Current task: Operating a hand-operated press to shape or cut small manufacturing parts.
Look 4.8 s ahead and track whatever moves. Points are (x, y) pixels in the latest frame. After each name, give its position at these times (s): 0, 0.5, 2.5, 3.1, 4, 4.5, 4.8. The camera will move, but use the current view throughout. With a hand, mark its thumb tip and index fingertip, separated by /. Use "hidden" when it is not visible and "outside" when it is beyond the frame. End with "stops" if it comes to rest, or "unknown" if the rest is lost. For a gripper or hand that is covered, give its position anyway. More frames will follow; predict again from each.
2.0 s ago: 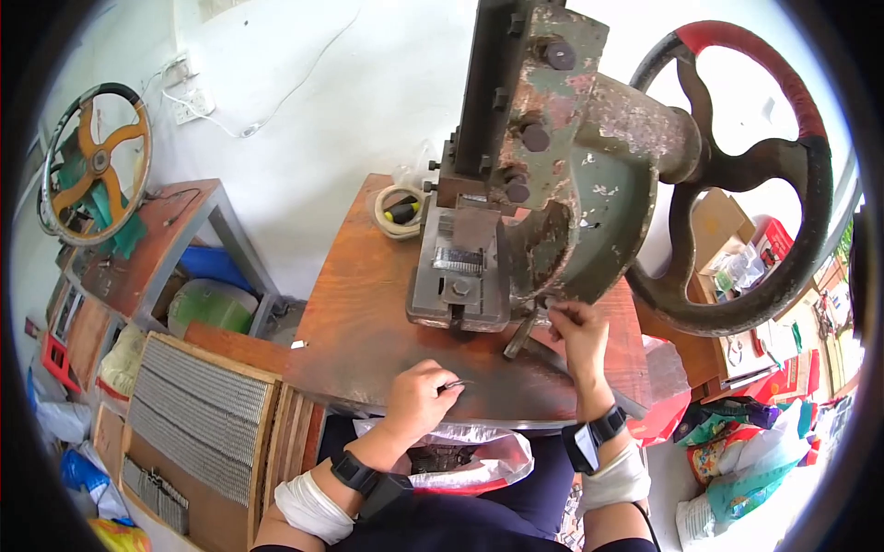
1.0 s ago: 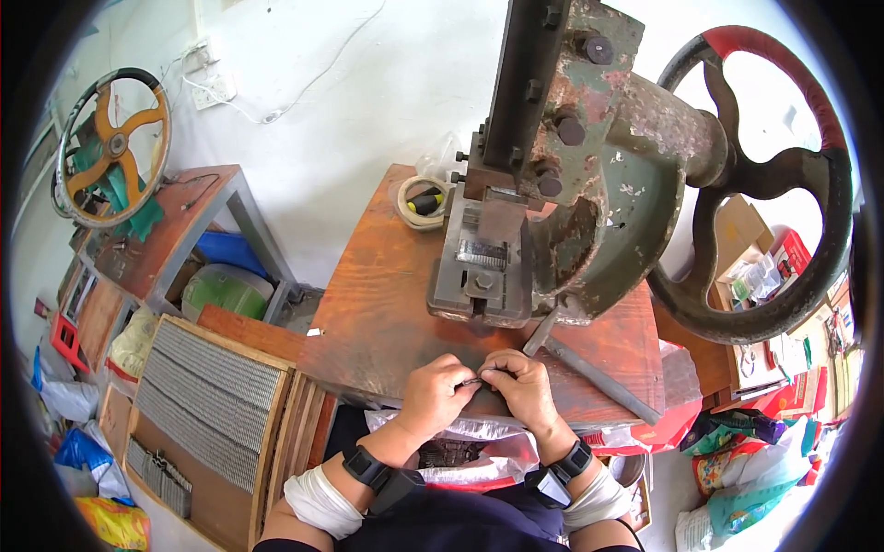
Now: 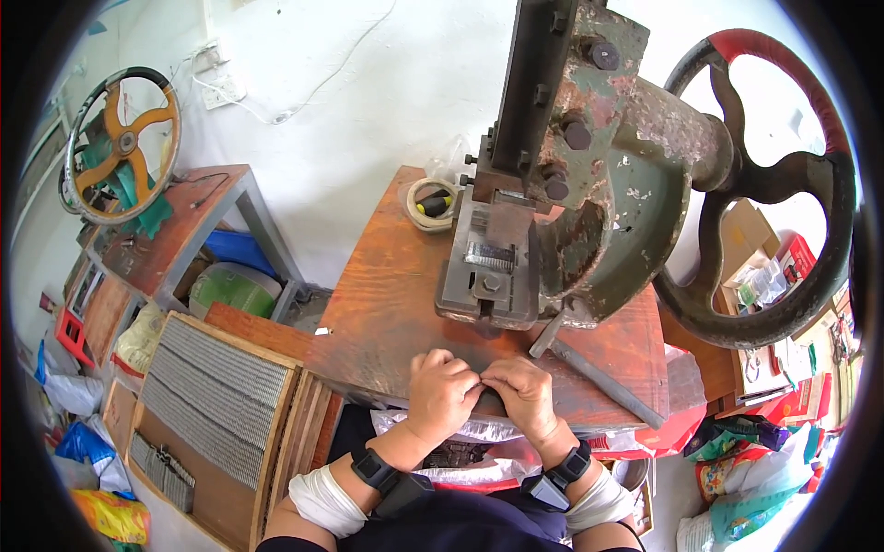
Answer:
small metal link band: (479, 379) (469, 382) (470, 382) (465, 379) stops
left hand: (480, 387)/(475, 383) (477, 388)/(471, 381) (479, 387)/(470, 381) (474, 385)/(466, 378) (465, 383)/(463, 376) stops
right hand: (488, 381)/(489, 374) (486, 380)/(485, 376) (491, 383)/(490, 372) (489, 383)/(485, 375) (485, 378)/(490, 335) (481, 380)/(485, 341) (481, 378)/(476, 356)

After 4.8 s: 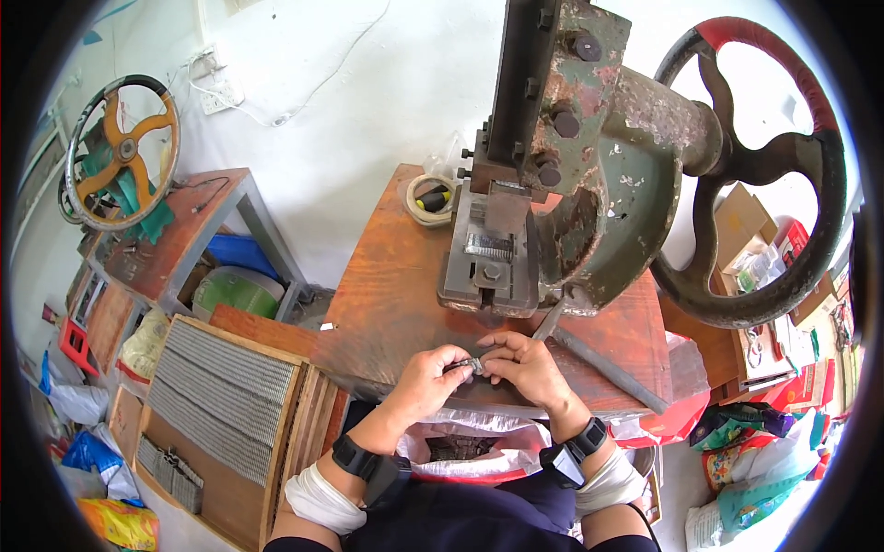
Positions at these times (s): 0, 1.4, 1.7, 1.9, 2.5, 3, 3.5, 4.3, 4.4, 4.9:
small metal link band: (466, 364) (466, 373) (468, 373) (467, 370) (467, 368) (467, 372) (472, 380) (476, 391) (476, 392) (478, 384)
left hand: (468, 370)/(470, 365) (472, 384)/(463, 374) (472, 383)/(468, 372) (473, 380)/(470, 371) (473, 375)/(468, 370) (478, 384)/(474, 377) (478, 395)/(469, 386) (478, 404)/(483, 397) (479, 404)/(485, 398) (484, 391)/(483, 392)
right hand: (485, 368)/(480, 346) (484, 381)/(483, 373) (486, 374)/(490, 368) (485, 370)/(488, 363) (483, 372)/(484, 365) (495, 369)/(490, 362) (488, 377)/(485, 373) (492, 388)/(490, 384) (493, 386)/(490, 383) (489, 377)/(487, 378)

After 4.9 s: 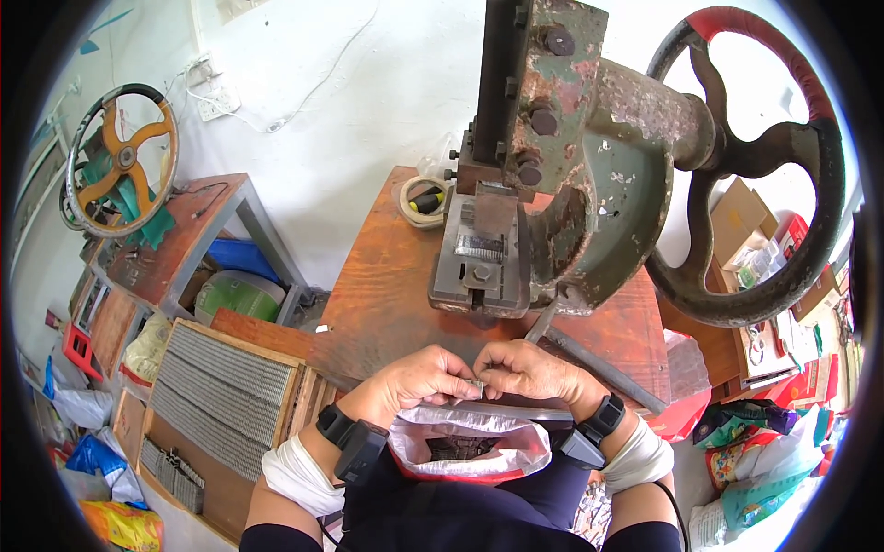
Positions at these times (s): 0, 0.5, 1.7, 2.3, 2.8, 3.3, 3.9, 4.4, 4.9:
small metal link band: (471, 385) (471, 376) (465, 371) (467, 374) (468, 373) (468, 385) (483, 426) (480, 419) (477, 417)
left hand: (476, 392)/(477, 393) (478, 385)/(474, 383) (477, 384)/(472, 382) (479, 384)/(473, 384) (479, 384)/(471, 385) (481, 396)/(476, 398) (487, 438)/(482, 432) (469, 428)/(487, 412) (484, 423)/(487, 419)
right hand: (482, 378)/(480, 379) (484, 369)/(484, 366) (480, 370)/(482, 374) (482, 373)/(482, 376) (484, 368)/(482, 361) (488, 393)/(483, 381) (491, 433)/(492, 432) (503, 419)/(498, 423) (497, 422)/(495, 430)

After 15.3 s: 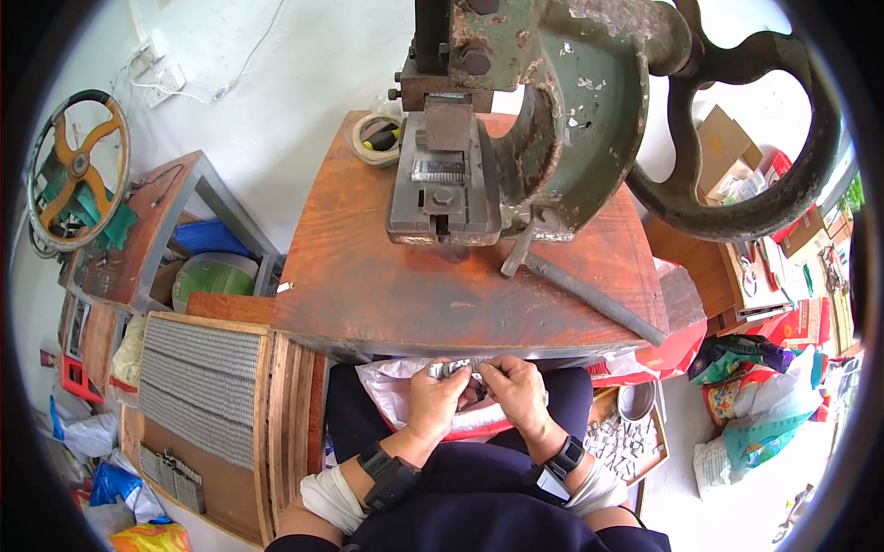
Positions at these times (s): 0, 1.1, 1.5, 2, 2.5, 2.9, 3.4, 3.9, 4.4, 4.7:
small metal link band: (454, 366) (456, 359) (454, 358) (457, 359) (458, 373) (458, 372) (463, 366) (466, 370) (472, 361) (264, 452)
left hand: (468, 369)/(466, 368) (467, 363)/(470, 361) (467, 363)/(471, 362) (468, 362)/(470, 361) (470, 373)/(472, 370) (466, 378)/(472, 368) (474, 373)/(478, 368) (475, 376)/(476, 372) (470, 373)/(468, 365) (277, 455)/(277, 447)
right hand: (481, 367)/(480, 371) (481, 363)/(479, 364) (483, 362)/(480, 364) (483, 359)/(480, 365) (487, 370)/(484, 368) (485, 372)/(489, 364) (490, 368)/(487, 356) (490, 371)/(488, 354) (514, 353)/(513, 343) (546, 301)/(542, 293)

